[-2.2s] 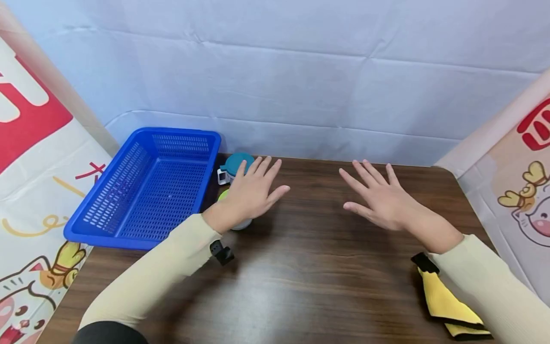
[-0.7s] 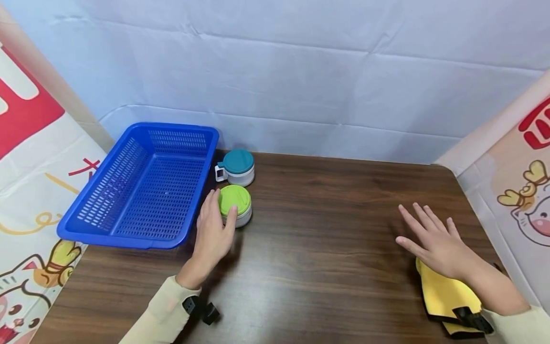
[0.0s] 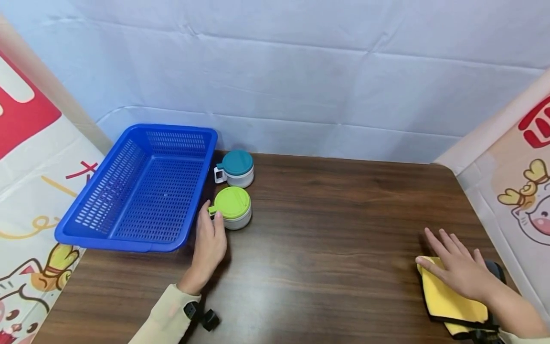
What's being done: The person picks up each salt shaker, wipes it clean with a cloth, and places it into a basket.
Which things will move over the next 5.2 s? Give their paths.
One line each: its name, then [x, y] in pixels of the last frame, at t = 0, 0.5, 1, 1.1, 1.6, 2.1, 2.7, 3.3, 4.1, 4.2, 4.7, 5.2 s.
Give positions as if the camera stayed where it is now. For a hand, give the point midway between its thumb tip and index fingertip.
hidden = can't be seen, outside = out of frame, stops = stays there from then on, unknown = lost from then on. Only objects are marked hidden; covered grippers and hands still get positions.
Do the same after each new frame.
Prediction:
shaker jar with lime green lid: [233, 207] [233, 207] [233, 207] [233, 207] [233, 207] [233, 208] [234, 207] [233, 208] [242, 205] [244, 204] [256, 197] [266, 193]
yellow cloth with black trim: [457, 298] [457, 298] [457, 298] [457, 298] [457, 295] [458, 293] [455, 292] [455, 291] [436, 277] [433, 274] [404, 258] [384, 246]
left hand: [220, 206] [218, 211] [217, 210] [217, 210] [218, 211] [217, 214] [220, 212] [218, 214] [225, 210] [227, 209] [239, 203] [248, 199]
right hand: [428, 240] [436, 246] [429, 257] [427, 260] [432, 263] [437, 260] [435, 258] [434, 260] [431, 243] [427, 239] [401, 225] [384, 216]

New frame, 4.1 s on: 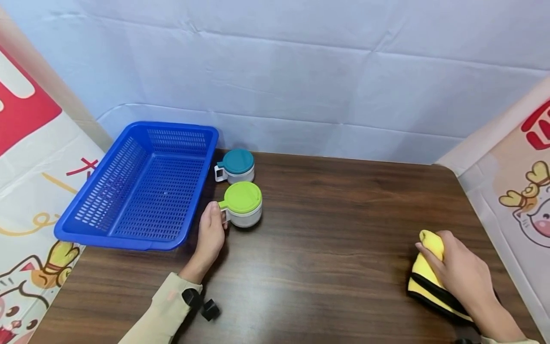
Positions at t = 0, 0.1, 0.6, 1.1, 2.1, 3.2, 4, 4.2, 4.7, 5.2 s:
shaker jar with lime green lid: [243, 204] [245, 203] [257, 196] [267, 192] [293, 186] [312, 184] [313, 184] [314, 184] [313, 186] [310, 190]
yellow cloth with black trim: [438, 278] [435, 275] [406, 259] [386, 247] [352, 239] [323, 230] [324, 229] [325, 229] [329, 231] [331, 233]
left hand: [226, 209] [227, 207] [239, 202] [249, 198] [274, 192] [293, 193] [296, 193] [296, 193] [294, 192] [288, 195]
right hand: [432, 244] [428, 240] [402, 226] [385, 216] [354, 213] [317, 206] [317, 207] [319, 207] [323, 209] [326, 210]

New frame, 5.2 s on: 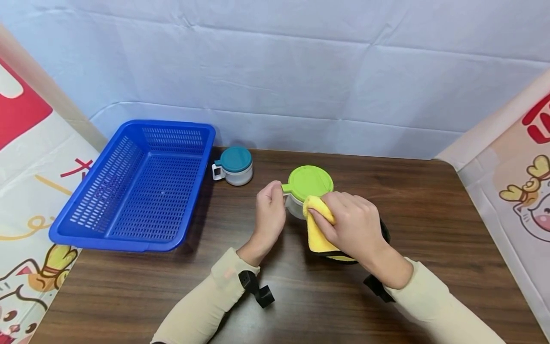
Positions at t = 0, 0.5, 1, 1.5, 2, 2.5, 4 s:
yellow cloth with black trim: [332, 232] [337, 230] [339, 230] [342, 228] [343, 225] [344, 221] [346, 212]
right hand: [326, 209] [333, 209] [334, 208] [339, 206] [342, 201] [344, 195] [351, 184]

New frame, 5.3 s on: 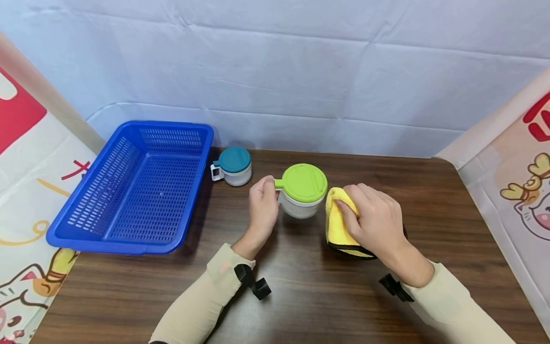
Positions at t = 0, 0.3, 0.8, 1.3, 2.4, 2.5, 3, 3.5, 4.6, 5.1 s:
shaker jar with lime green lid: [303, 189] [306, 189] [312, 183] [316, 181] [315, 181] [315, 181] [311, 182] [309, 186] [307, 191] [305, 191]
yellow cloth with black trim: [347, 226] [341, 229] [333, 232] [329, 231] [327, 226] [327, 226] [328, 228] [330, 230] [336, 230] [338, 229]
left hand: [279, 189] [282, 187] [287, 187] [294, 188] [295, 193] [294, 193] [290, 192] [287, 192] [281, 194] [279, 194]
right hand: [346, 198] [339, 203] [327, 209] [321, 207] [323, 204] [323, 204] [323, 206] [325, 210] [332, 209] [336, 207]

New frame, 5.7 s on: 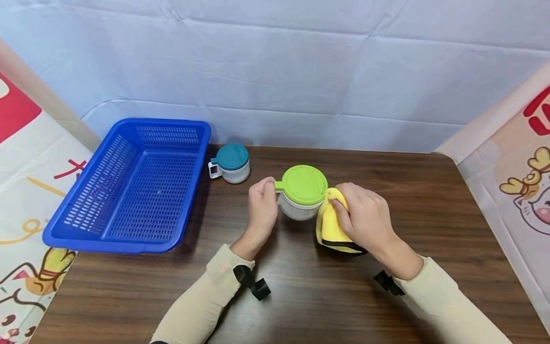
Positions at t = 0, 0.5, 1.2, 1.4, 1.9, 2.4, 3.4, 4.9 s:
shaker jar with lime green lid: [303, 191] [302, 190] [302, 191] [301, 191] [304, 193] [303, 193] [299, 189] [306, 180]
yellow cloth with black trim: [339, 224] [336, 221] [337, 217] [337, 216] [339, 212] [343, 207] [344, 210] [327, 229]
right hand: [339, 197] [339, 192] [339, 189] [338, 188] [341, 184] [344, 180] [347, 183] [320, 204]

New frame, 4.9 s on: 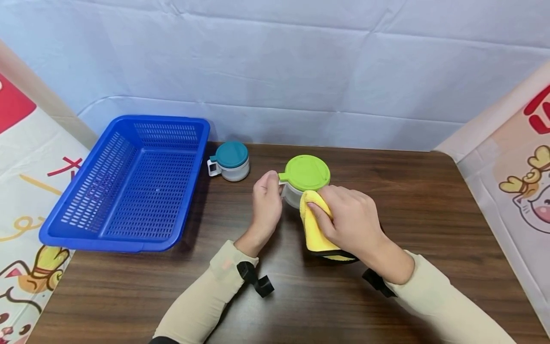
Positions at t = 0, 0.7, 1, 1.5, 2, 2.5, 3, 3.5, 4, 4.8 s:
yellow cloth with black trim: [327, 227] [322, 224] [322, 223] [323, 222] [324, 222] [326, 225] [331, 227] [334, 227] [337, 226] [339, 225]
right hand: [321, 202] [316, 200] [316, 200] [318, 199] [320, 201] [322, 203] [326, 206] [330, 207] [333, 206] [336, 200]

